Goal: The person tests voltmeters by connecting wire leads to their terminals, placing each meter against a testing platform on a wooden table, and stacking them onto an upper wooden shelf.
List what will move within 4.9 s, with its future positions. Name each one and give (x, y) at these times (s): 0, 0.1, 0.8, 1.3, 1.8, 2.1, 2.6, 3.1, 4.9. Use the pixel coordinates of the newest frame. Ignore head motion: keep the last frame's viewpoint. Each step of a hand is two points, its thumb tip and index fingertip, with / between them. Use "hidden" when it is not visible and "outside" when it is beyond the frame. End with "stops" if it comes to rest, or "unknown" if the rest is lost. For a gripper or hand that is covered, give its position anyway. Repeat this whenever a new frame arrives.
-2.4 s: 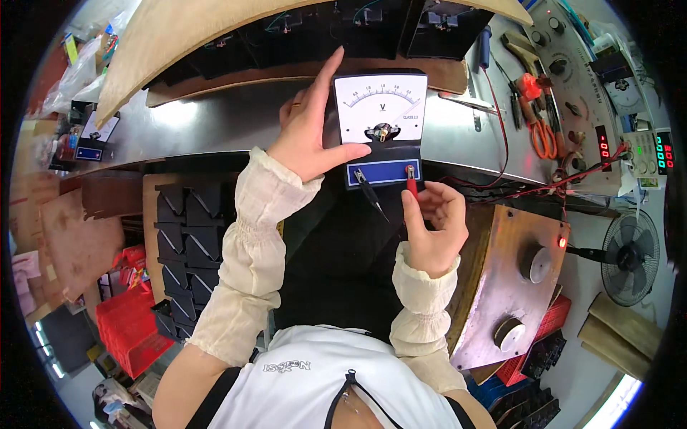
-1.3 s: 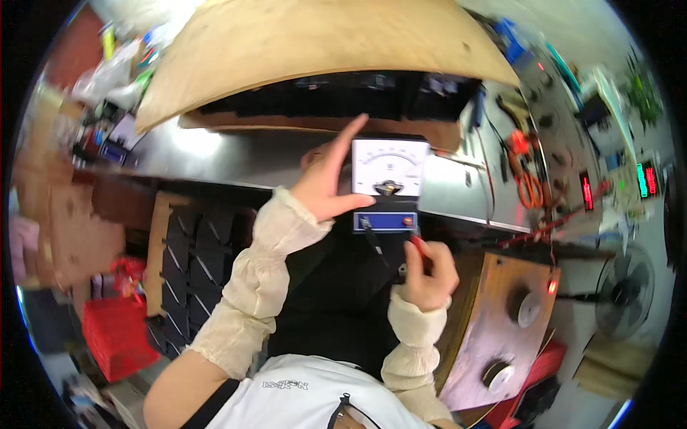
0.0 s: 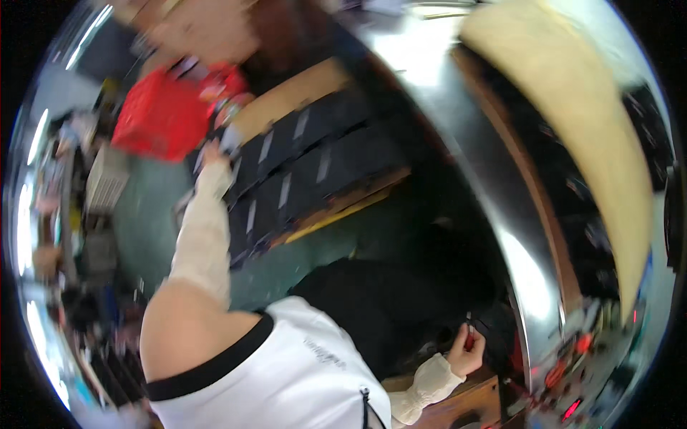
black voltmeter with white dial: (220, 145) (230, 163) stops
black voltmeter with white dial: (638, 113) (638, 113) (624, 78) (616, 61) (610, 86) (609, 121) (562, 262) (533, 288) (520, 319)
black voltmeter with white dial: (652, 139) (652, 139) (646, 119) (643, 109) (637, 170) stops
black voltmeter with white dial: (659, 169) (659, 169) (659, 169) (653, 156) (646, 194) stops
red alligator clip lead: (470, 339) (457, 321) (443, 318) (444, 311) (464, 321) (446, 335) (464, 343) (485, 326) hidden
black alligator clip lead: hidden hidden hidden hidden (464, 311) (447, 324) (465, 329) (492, 307) hidden
left hand: (220, 163)/(219, 149) (212, 164)/(213, 146) (622, 118)/(639, 151) (620, 122)/(633, 148) unknown
right hand: (463, 325)/(468, 327) (450, 311)/(457, 312) (438, 309)/(444, 312) (441, 303)/(449, 304) (460, 314)/(467, 317) (443, 325)/(452, 327) (459, 328)/(468, 334) (482, 308)/(493, 315) (481, 314)/(529, 351)

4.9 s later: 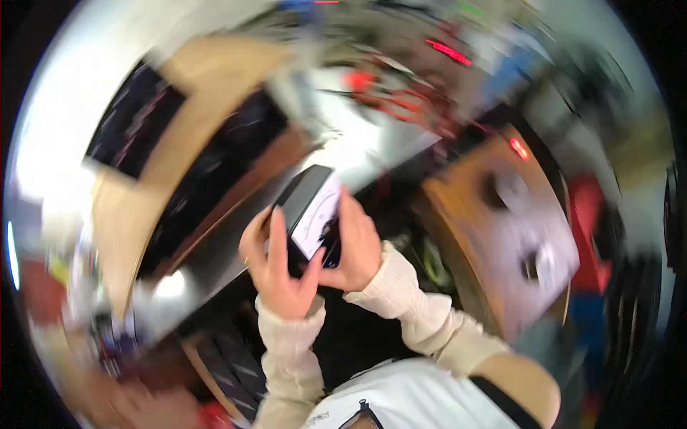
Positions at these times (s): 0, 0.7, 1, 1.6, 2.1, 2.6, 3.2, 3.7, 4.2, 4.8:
black voltmeter with white dial: (309, 218) (559, 253) (559, 252) (559, 251) (563, 253) (346, 217) (262, 215) (269, 216) (280, 218) (529, 167)
red alligator clip lead: hidden hidden hidden hidden hidden hidden (322, 231) (330, 233) (337, 237) hidden
black alligator clip lead: hidden hidden hidden hidden hidden hidden (293, 259) (299, 261) (308, 263) hidden
left hand: (321, 250)/(280, 199) (381, 277)/(397, 245) (385, 289)/(403, 257) (379, 298)/(396, 264) (377, 299)/(388, 265) (324, 264)/(257, 235) (269, 240)/(203, 199) (276, 240)/(211, 198) (287, 244)/(222, 198) (334, 267)/(322, 233)
right hand: (317, 258)/(357, 182) (538, 253)/(572, 273) (537, 251)/(571, 273) (536, 252)/(571, 272) (539, 253)/(568, 264) (353, 255)/(376, 186) (329, 244)/(326, 226) (334, 243)/(333, 228) (316, 257)/(321, 199) (504, 181)/(548, 180)

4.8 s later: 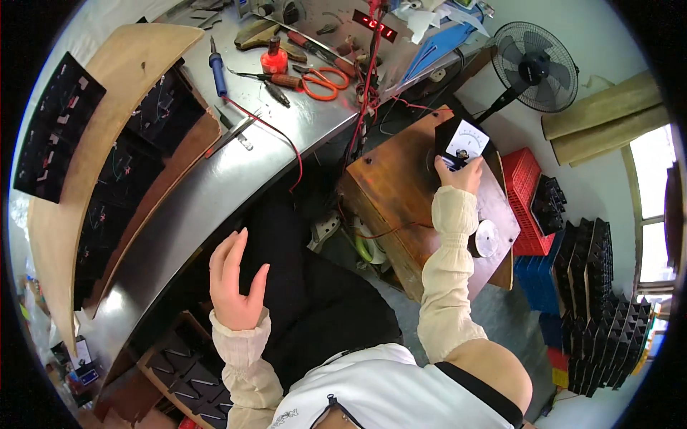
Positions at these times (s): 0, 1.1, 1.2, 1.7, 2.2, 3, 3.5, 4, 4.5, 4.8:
black voltmeter with white dial: (460, 144) (156, 259) (157, 259) (157, 257) (165, 256) outside outside outside outside outside
black voltmeter with white dial: (45, 163) (45, 163) (45, 163) (45, 163) (45, 163) (45, 163) (45, 163) (45, 163) (41, 172) (62, 188)
red alligator clip lead: hidden (239, 249) (241, 249) (249, 245) (260, 252) (266, 255) (293, 245) (274, 265) (314, 262) (309, 241)
black alligator clip lead: hidden (221, 275) (223, 274) (225, 276) (228, 280) hidden hidden (260, 271) (299, 265) (292, 243)
left hand: (260, 268)/(241, 234) (203, 254)/(138, 215) (203, 253)/(139, 215) (202, 254)/(137, 216) (201, 256)/(148, 213) outside (208, 424)/(206, 426) (139, 380)/(127, 367) (53, 181)/(43, 177) (72, 192)/(25, 199)
right hand: (434, 159)/(482, 155) (244, 253)/(239, 202) (254, 256)/(253, 215) (253, 260)/(251, 240) (262, 253)/(264, 245) (259, 268)/(256, 259) (280, 255)/(281, 247) (267, 274)/(260, 264) (299, 270)/(300, 259) (292, 249)/(291, 237)

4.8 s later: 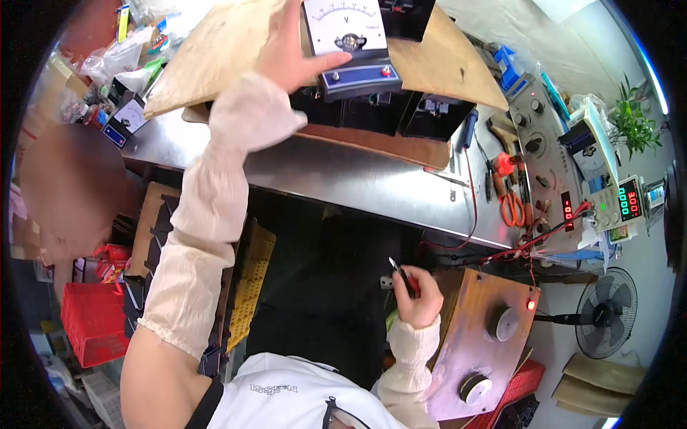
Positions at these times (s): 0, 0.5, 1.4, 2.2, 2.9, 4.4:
black voltmeter with white dial: (350, 45) (382, 182) (382, 185) (379, 192) (489, 395) (491, 394)
red alligator clip lead: (412, 284) (385, 269) (394, 235) (400, 245) hidden hidden
black alligator clip lead: (401, 273) (370, 246) (360, 233) (357, 241) hidden hidden
left hand: (346, 57)/outside (372, 199)/(371, 129) (365, 202)/(368, 128) (362, 211)/(366, 139) (386, 308)/(419, 297) (371, 312)/(401, 298)
right hand: (396, 276)/(405, 270) (361, 253)/(376, 255) (390, 238)/(401, 243) (371, 240)/(422, 213) (475, 385)/(491, 414) (475, 380)/(488, 406)

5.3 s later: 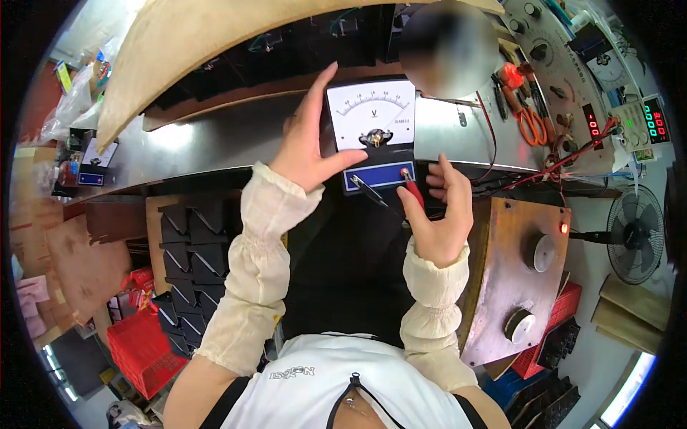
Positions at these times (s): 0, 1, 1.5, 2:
black voltmeter with white dial: (374, 133) (373, 134) (429, 183) (558, 249)
left hand: (360, 157)/(332, 70) (365, 160)/(332, 67) (398, 219)/(407, 149) (392, 224)/(410, 188)
right hand: (402, 193)/(442, 154) (402, 204)/(416, 191) (399, 223)/(479, 188) (535, 245)/(561, 265)

